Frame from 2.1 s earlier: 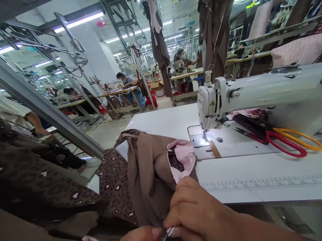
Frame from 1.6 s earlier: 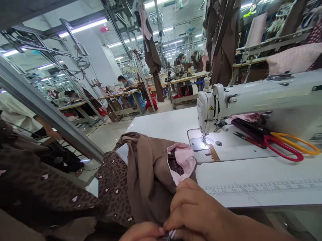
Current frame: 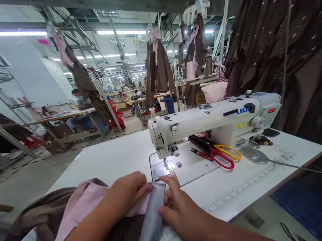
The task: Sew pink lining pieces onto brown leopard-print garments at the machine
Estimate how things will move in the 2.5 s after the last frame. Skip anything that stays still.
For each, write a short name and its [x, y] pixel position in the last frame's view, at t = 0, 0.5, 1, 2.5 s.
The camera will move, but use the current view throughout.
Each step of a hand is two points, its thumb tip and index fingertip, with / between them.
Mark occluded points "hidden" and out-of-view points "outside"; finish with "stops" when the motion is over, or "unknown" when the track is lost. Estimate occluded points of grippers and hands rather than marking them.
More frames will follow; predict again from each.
brown leopard-print garment with pink lining: [91, 211] [106, 195] [107, 194] [80, 224]
left hand: [148, 182]/[142, 190] [160, 189]/[171, 187] [159, 189]/[167, 185] [99, 145]/[97, 147]
right hand: [160, 211]/[158, 182] [174, 194]/[169, 183] [164, 202]/[162, 211] outside

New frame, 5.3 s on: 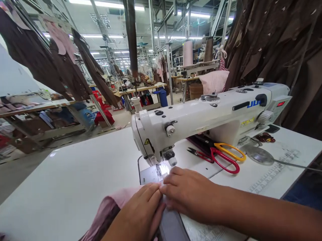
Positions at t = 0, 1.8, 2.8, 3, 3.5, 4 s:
brown leopard-print garment with pink lining: [113, 214] [121, 187] [121, 187] [121, 186] stops
left hand: [164, 202]/[168, 193] [161, 188]/[163, 181] [159, 184]/[161, 188] [159, 183]/[162, 187] [159, 184]/[166, 181] [159, 185]/[163, 180]
right hand: [167, 208]/[163, 197] [163, 195]/[167, 191] [167, 160]/[169, 173] [167, 160]/[168, 174] [167, 202]/[168, 196] [165, 198]/[168, 194]

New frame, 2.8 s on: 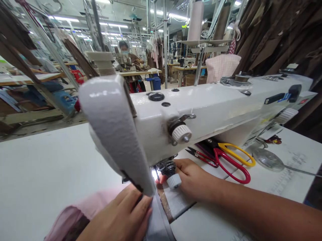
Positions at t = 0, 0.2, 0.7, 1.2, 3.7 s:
brown leopard-print garment with pink lining: [83, 220] [83, 219] [82, 216] [82, 213] [131, 227]
left hand: [148, 211]/[152, 209] [149, 210]/[153, 207] [149, 209]/[160, 198] [148, 210]/[155, 196] [140, 193]/[145, 187]
right hand: [161, 168]/[163, 184] [161, 167]/[162, 184] [160, 229]/[161, 216] [157, 221]/[160, 212] [161, 219]/[163, 203]

